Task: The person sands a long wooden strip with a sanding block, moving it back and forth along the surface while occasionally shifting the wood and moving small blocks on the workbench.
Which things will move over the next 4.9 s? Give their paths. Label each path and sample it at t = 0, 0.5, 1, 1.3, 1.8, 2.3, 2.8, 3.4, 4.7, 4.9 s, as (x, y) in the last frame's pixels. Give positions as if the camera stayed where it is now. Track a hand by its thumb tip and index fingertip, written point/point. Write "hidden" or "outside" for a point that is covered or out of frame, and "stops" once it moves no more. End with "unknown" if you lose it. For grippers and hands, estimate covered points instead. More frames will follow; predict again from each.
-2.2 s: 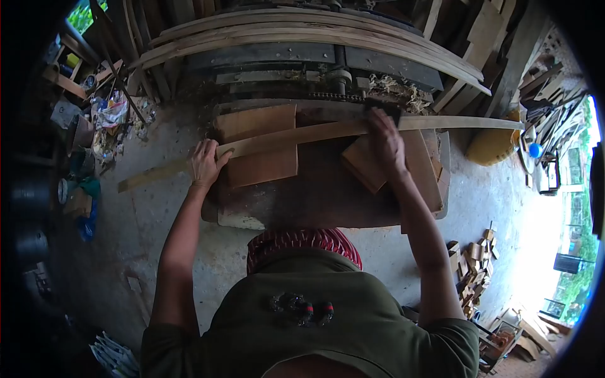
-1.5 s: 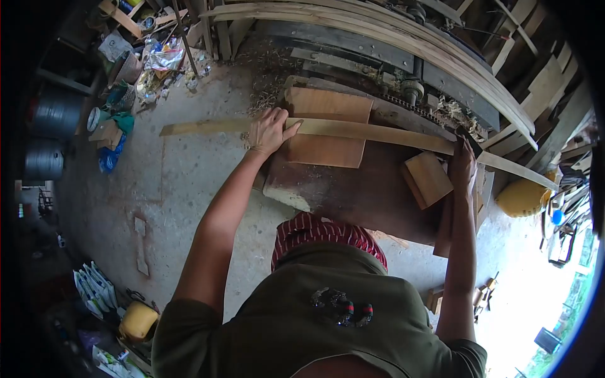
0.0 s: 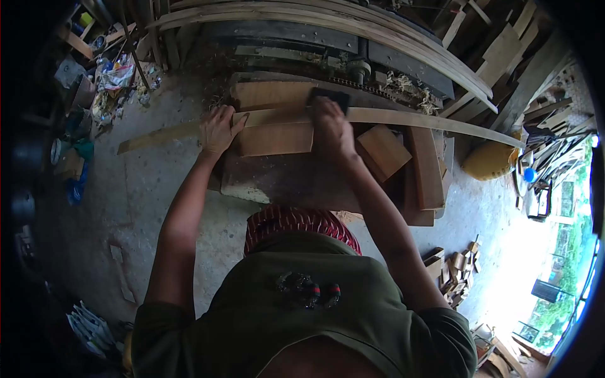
long thin wooden strip: (317, 114) (308, 108) (300, 106) (308, 108) (310, 97) (306, 93) (315, 93) (306, 94) (396, 174) (401, 173)
dark sanding pad: (328, 100) (404, 105) (327, 92) (366, 98) (370, 92) (357, 86) (379, 89) (349, 98) (354, 171) (359, 166)
short brown wooden plank: (425, 168) (425, 168) (425, 168) (425, 168) (425, 168) (425, 168) (425, 168) (425, 168) (429, 166) (433, 154)
left hand: (245, 118)/(231, 115) (214, 119)/(222, 102) (214, 129)/(213, 119) (218, 134)/(214, 125) (224, 118)/(206, 115) (231, 119)/(212, 108) (229, 110)/(234, 92) (206, 124)/(206, 103) (415, 157)/(450, 165) (424, 155)/(447, 167)
right hand: (328, 119)/(325, 104) (391, 115)/(391, 104) (324, 113)/(318, 97) (353, 109)/(352, 96) (356, 107)/(355, 94) (344, 102)/(343, 87) (375, 95)/(370, 91) (373, 95)/(350, 90) (369, 169)/(355, 172) (374, 165)/(357, 167)

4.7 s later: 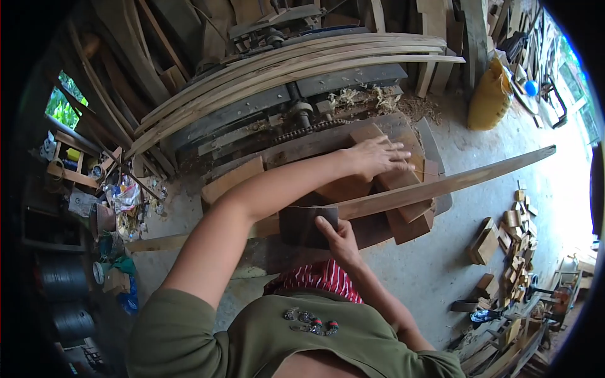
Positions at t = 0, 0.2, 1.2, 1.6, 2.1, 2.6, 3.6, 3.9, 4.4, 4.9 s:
long thin wooden strip: (352, 208) (357, 204) (355, 205) (360, 208) (367, 192) (358, 202) (356, 194) (366, 181) (380, 174) (337, 184)
dark sanding pad: (306, 227) (306, 222) (308, 234) (290, 256) (307, 240) (307, 244) (299, 233) (300, 227) (418, 183) (369, 171)
short brown wooden plank: (393, 174) (391, 159) (397, 127) (397, 127) (397, 127) hidden hidden hidden hidden hidden
short brown wooden plank: (407, 226) (407, 226) (399, 203) (394, 198) (367, 97) (393, 120) (407, 125) stops
left hand: (377, 172)/(415, 159) (383, 166)/(415, 162) (373, 178)/(402, 167) (385, 170)/(393, 166) (355, 98)/(346, 90) (388, 120)/(383, 115) (397, 134)/(398, 115) (361, 195)/(365, 172) (376, 186)/(379, 162) (313, 209)/(303, 187)
right hand: (319, 219)/(310, 226) (319, 215)/(308, 222) (318, 226)/(307, 235) (303, 254)/(294, 260) (318, 234)/(306, 240) (315, 238)/(307, 245) (307, 228)/(299, 235) (304, 221)/(301, 227) (417, 190)/(415, 179) (370, 190)/(360, 174)

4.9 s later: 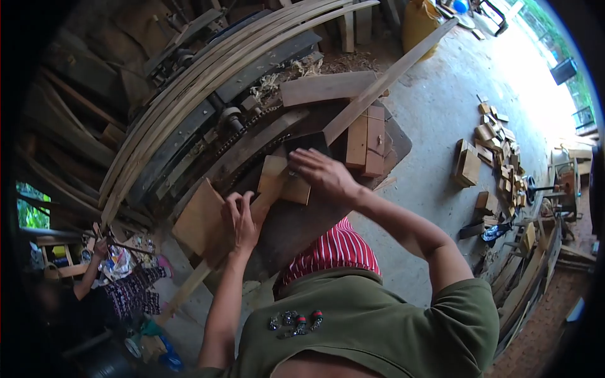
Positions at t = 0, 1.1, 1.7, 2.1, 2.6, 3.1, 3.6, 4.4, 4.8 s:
long thin wooden strip: (282, 175) (319, 145) (323, 140) (326, 137) (315, 146) (318, 150) (310, 157) (329, 148) (319, 157)
dark sanding pad: (306, 149) (396, 72) (348, 102) (376, 86) (359, 103) (364, 111) (336, 128) (413, 89) (370, 102)
left hand: (268, 208)/(251, 192) (271, 207)/(257, 197) (271, 208)/(257, 198) (271, 208)/(258, 195) (265, 209)/(257, 193) (266, 208)/(260, 194) (266, 207)/(258, 191) (236, 251)/(216, 239) (237, 250)/(220, 246)
right hand: (315, 167)/(299, 155) (376, 82)/(373, 76) (346, 120)/(337, 109) (364, 103)/(358, 94) (354, 123)/(344, 110) (360, 127)/(354, 113) (347, 145)/(331, 132) (399, 99)/(394, 89) (368, 122)/(357, 110)

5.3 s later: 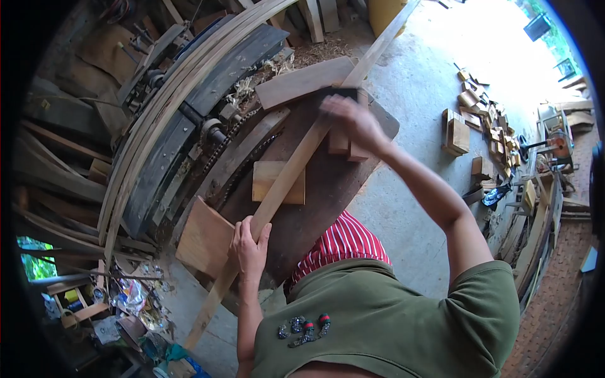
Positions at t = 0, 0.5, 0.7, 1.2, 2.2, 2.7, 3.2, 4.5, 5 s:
long thin wooden strip: (302, 156) (303, 174) (305, 172) (315, 148) (232, 208) (236, 204) (217, 239) (261, 165) (268, 157)
dark sanding pad: (338, 98) (326, 104) (331, 105) (314, 185) (262, 152) (282, 99) (301, 84) (266, 136) (272, 126)
left hand: (270, 226)/(251, 220) (249, 297)/(250, 296) (249, 302)/(251, 302) (250, 317)/(245, 301) (201, 291)/(191, 285) (206, 288)/(193, 286) (202, 295)/(194, 294) stops
right hand: (340, 125)/(323, 109) (325, 130)/(313, 116) (326, 133)/(313, 116) (333, 162)/(316, 170) (267, 128)/(261, 137) (296, 110)/(280, 104) (301, 97)/(293, 88) (290, 140)/(272, 131) (293, 137)/(274, 129)

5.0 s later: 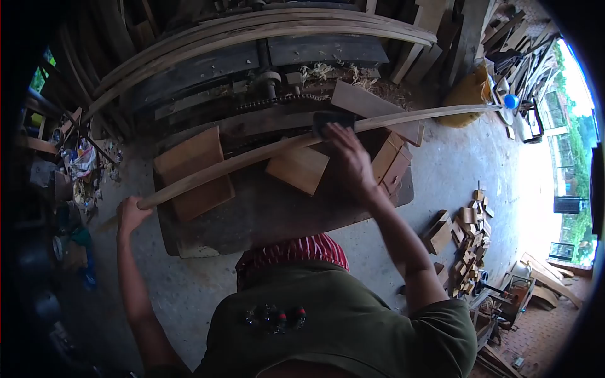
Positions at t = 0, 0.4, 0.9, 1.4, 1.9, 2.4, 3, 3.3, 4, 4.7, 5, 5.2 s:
long thin wooden strip: (298, 142) (265, 153) (220, 179) (203, 187) (235, 171) (219, 181) (187, 202) (185, 203) (201, 206) (211, 217) stops
dark sanding pad: (334, 125) (306, 127) (218, 158) (208, 173) (203, 177) (229, 166) (273, 139) (184, 194) (210, 178) (232, 188) (163, 264) (160, 282)
left hand: (149, 210)/(144, 205) (150, 211)/(146, 206) (156, 217)/(151, 212) (160, 217)/(150, 214) (159, 216)/(151, 212) (160, 222)/(152, 215) (151, 241)/(136, 229) (146, 246)/(138, 234) (140, 274)/(135, 262) (160, 297)/(155, 287) (156, 295)/(149, 284) (161, 295)/(148, 283)
right hand: (341, 147)/(333, 128) (312, 152)/(304, 133) (227, 183)/(219, 167) (216, 184)/(217, 179) (212, 187)/(210, 182) (230, 184)/(223, 171) (264, 163)/(257, 145) (198, 208)/(182, 196) (217, 200)/(204, 190) (229, 209)/(223, 198) (174, 279)/(163, 268) (172, 293)/(162, 283)

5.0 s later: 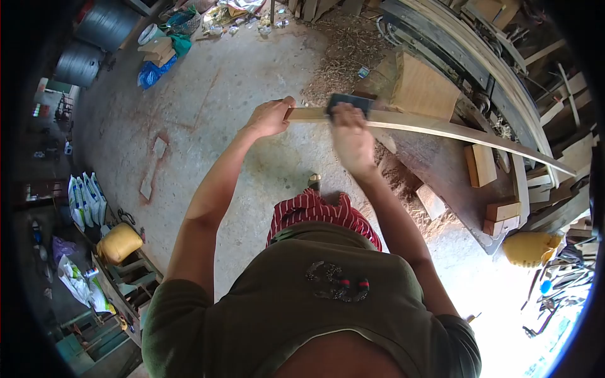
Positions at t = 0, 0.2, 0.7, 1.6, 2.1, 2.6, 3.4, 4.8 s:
long thin wooden strip: (430, 126) (438, 128) (410, 109) (418, 105) (425, 105) (422, 102) (403, 102) (416, 100)
dark sanding pad: (349, 107) (312, 115) (434, 107) (384, 94) (315, 99) (366, 83) (425, 100) (387, 87)
left hand: (282, 120)/(290, 106) (289, 125)/(292, 104) (297, 114)/(292, 113) (282, 121)/(279, 114) (280, 120)/(279, 112) (283, 101)/(280, 89) (276, 100)/(281, 88) (285, 95)/(286, 81)
right hand: (342, 127)/(341, 110) (312, 135)/(310, 118) (420, 122)/(424, 105) (376, 119)/(373, 97) (318, 122)/(311, 99) (355, 107)/(356, 86) (398, 111)/(403, 96) (379, 113)/(376, 91)

